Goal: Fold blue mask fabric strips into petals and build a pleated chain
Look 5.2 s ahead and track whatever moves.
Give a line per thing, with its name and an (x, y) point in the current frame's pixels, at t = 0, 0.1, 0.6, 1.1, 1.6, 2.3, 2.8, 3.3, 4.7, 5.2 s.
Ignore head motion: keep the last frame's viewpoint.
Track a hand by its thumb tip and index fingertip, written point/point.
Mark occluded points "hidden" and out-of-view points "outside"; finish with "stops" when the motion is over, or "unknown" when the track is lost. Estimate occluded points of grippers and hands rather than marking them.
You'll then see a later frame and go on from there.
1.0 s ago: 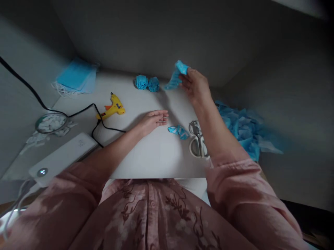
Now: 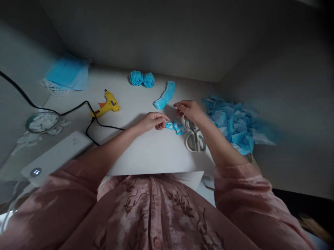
blue fabric petal with white tape: (176, 126) (176, 126) (176, 128) (179, 128) (170, 121) (177, 110) (168, 103) (164, 105) (161, 109) (161, 109)
folded blue fabric petal: (169, 126) (169, 126) (169, 126) (173, 127) (165, 125) (166, 118) (157, 126) stops
left hand: (168, 119)/(169, 122) (167, 118)/(168, 120) (166, 117)/(167, 119) (167, 125)/(171, 128) (168, 131)/(161, 130) (164, 115)/(163, 118) (161, 112)/(161, 116) (162, 112)/(157, 116) (158, 103)/(157, 110) (161, 111)/(158, 113)
right hand: (176, 106)/(173, 108) (180, 108)/(175, 109) (178, 123)/(171, 119) (179, 124)/(174, 124) (171, 117)/(168, 118) (178, 109)/(175, 103) (171, 102)/(170, 95) (166, 105)/(165, 98) (166, 106)/(167, 111) (164, 108)/(165, 114)

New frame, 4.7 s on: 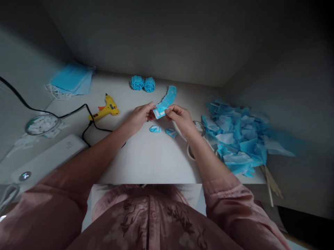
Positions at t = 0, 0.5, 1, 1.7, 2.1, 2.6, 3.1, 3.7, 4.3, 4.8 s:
left hand: (157, 106)/(156, 113) (159, 115)/(157, 117) (152, 106)/(150, 107) (158, 115)/(159, 115) (155, 115)/(158, 117) (156, 114)/(158, 116) (154, 105)/(155, 106) (160, 115)/(155, 117) (153, 106)/(152, 109) (159, 114)/(158, 113)

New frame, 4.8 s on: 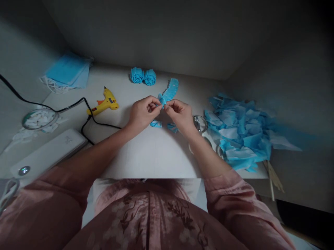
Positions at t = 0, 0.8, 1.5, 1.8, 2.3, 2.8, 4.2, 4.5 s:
left hand: (160, 107)/(160, 106) (157, 108)/(159, 110) (158, 109)/(159, 110) (157, 109)/(158, 110) (157, 109)/(158, 110) (154, 98)/(155, 100) (157, 105)/(152, 109) (157, 105)/(155, 109)
right hand: (163, 105)/(165, 110) (164, 108)/(163, 110) (164, 108)/(162, 111) (164, 108)/(162, 111) (163, 109)/(162, 111) (167, 104)/(167, 107) (169, 102)/(167, 102) (165, 107)/(162, 108)

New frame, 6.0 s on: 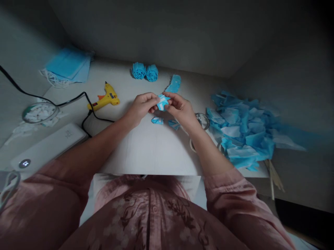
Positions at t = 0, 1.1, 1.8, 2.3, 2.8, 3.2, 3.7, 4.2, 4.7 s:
blue fabric petal with white tape: (163, 102) (162, 103) (166, 98) (166, 99) (163, 96) (165, 95) (166, 98) stops
left hand: (160, 99)/(157, 104) (159, 100)/(156, 104) (162, 99)/(158, 104) (161, 99)/(160, 101) (160, 100)/(157, 102) (159, 100)/(160, 102) (159, 103)/(162, 104) (158, 105)/(160, 107) (158, 105)/(161, 107)
right hand: (163, 105)/(161, 95) (166, 101)/(166, 106) (164, 100)/(168, 106) (163, 101)/(168, 106) (163, 104)/(168, 108) stops

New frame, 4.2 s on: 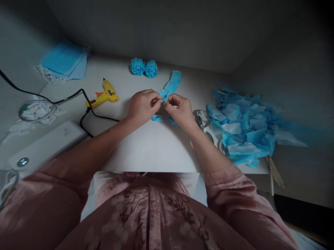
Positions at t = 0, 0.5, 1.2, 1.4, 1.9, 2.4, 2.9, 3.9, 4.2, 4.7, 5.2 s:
blue fabric petal with white tape: (164, 97) (164, 96) (165, 96) (165, 96) (164, 94) (162, 95) (163, 92) (164, 96) (165, 96) (171, 87) (168, 85)
left hand: (157, 102)/(160, 104) (158, 102)/(161, 104) (157, 101)/(161, 104) (156, 101)/(160, 104) (160, 92)/(157, 102) (161, 100)/(157, 102) (157, 91)/(154, 96) (159, 101)/(162, 103) (157, 99)/(159, 100) (49, 95)/(48, 97) (27, 105)/(21, 115)
right hand: (164, 103)/(169, 106) (165, 103)/(169, 106) (164, 102)/(170, 105) (164, 103)/(170, 106) (166, 101)/(168, 104) (162, 103)/(166, 106) (165, 100)/(167, 104) (166, 102)/(171, 106) (166, 101)/(170, 104) (173, 94)/(175, 98) (170, 94)/(172, 97)

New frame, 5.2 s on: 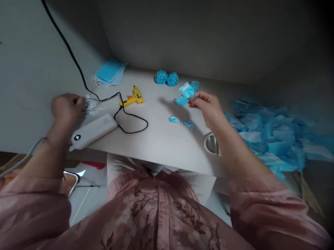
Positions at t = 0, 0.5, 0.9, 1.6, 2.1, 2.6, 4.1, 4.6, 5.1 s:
blue fabric petal with white tape: (187, 91) (184, 101) (177, 105) (179, 107) (179, 109) stops
left hand: (87, 99)/(82, 105) (135, 110)/(139, 107) (174, 103)/(171, 105) (173, 97)/(173, 99) (174, 106)/(176, 107) (174, 108)/(174, 109) (177, 110)/(175, 111) (173, 110)/(171, 113) (171, 105)/(173, 107)
right hand: (188, 98)/(190, 101) (187, 109)/(189, 112) (182, 110)/(180, 113) (183, 104)/(182, 107) (181, 106)/(181, 108) (179, 109)/(178, 110) (179, 107)/(181, 112) (179, 110)/(180, 114) (182, 107)/(182, 111)

